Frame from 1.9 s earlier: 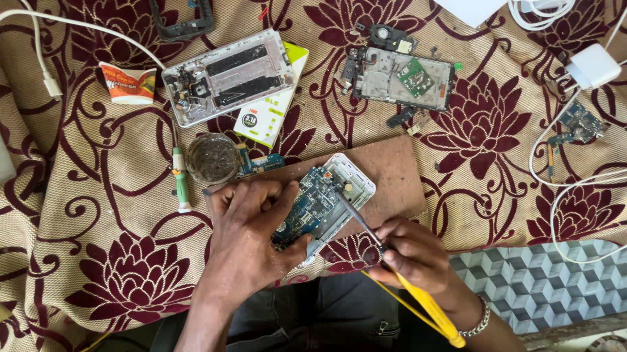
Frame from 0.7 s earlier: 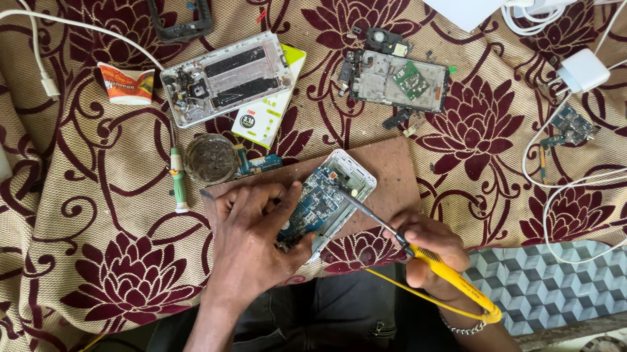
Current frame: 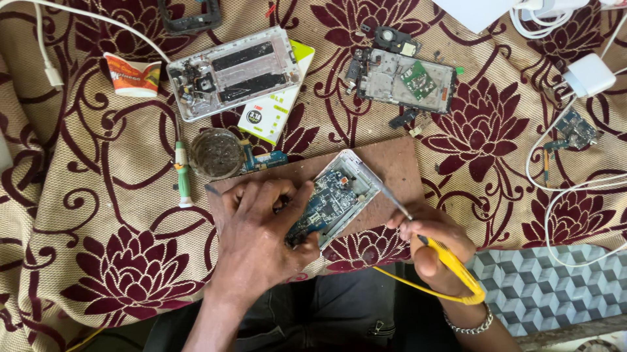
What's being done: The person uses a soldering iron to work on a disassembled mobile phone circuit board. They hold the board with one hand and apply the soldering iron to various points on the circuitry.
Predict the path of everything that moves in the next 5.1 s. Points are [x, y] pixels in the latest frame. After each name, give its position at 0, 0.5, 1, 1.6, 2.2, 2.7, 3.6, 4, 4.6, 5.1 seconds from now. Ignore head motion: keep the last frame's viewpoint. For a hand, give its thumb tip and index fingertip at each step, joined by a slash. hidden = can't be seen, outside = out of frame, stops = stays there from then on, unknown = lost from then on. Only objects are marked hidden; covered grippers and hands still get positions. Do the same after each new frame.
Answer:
yellow soldering iron: [427, 241] [432, 250] [423, 250] [421, 246] [428, 237] [420, 243] [428, 240] [441, 226] [463, 242] [466, 249]
blue phone circuit board: [321, 205] [318, 207] [320, 208] [318, 206] [315, 193] [313, 191] [315, 188] stops
left hand: [310, 237]/[305, 189] [309, 236]/[303, 187] [310, 241]/[305, 189] [309, 238]/[301, 189] [305, 226]/[289, 177] [305, 224]/[288, 180] [307, 222]/[289, 179] stops
right hand: [430, 268]/[416, 223] [425, 245]/[407, 230] [419, 255]/[399, 234] [414, 244]/[417, 228] [401, 238]/[432, 223] [410, 243]/[418, 229] [422, 233]/[430, 226] [452, 213]/[451, 232] [469, 233]/[469, 245] [468, 231]/[465, 248]

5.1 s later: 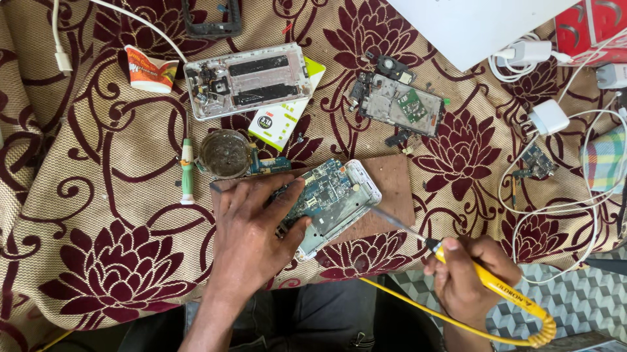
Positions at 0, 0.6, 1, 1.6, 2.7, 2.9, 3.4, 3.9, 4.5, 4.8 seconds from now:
yellow soldering iron: [451, 256] [454, 237] [449, 242] [450, 255] [452, 235] [453, 235] [450, 233] stops
right hand: [453, 239]/[450, 255] [460, 223]/[458, 241] [450, 230]/[451, 237] [447, 245]/[456, 254] [452, 235]/[456, 233] [454, 237]/[456, 229] [456, 223]/[458, 233] [462, 219]/[470, 233] [459, 225]/[460, 228] [459, 223]/[456, 225]

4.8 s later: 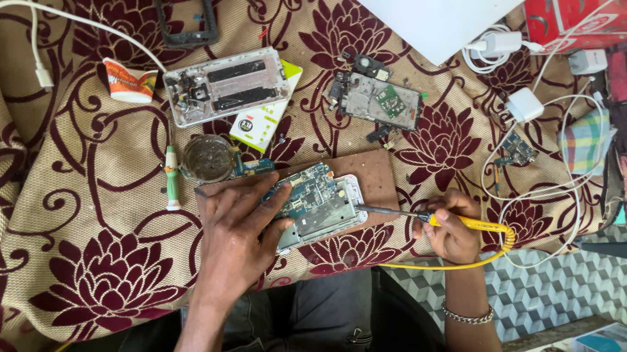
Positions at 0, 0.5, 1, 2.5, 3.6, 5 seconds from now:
blue phone circuit board: [300, 193] [311, 202] [317, 204] stops
right hand: [443, 212]/[441, 214] [442, 214]/[439, 216] [437, 234]/[445, 213] [475, 221]/[452, 225] [474, 217]/[449, 219] [472, 219]/[452, 218]

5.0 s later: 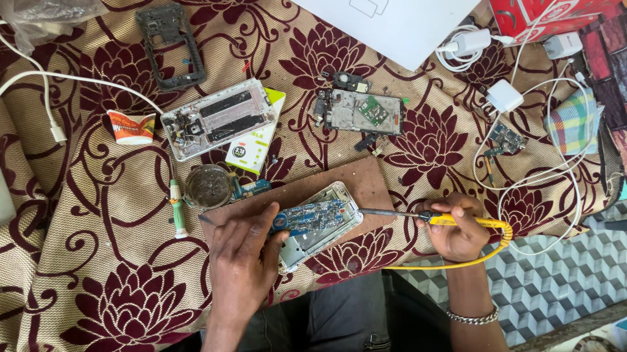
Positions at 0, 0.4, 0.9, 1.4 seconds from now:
yellow soldering iron: [437, 218] [426, 217] [426, 211] [424, 211]
right hand: [460, 210]/[441, 212] [446, 222]/[428, 207] [441, 218]/[428, 200] [443, 219]/[427, 202]

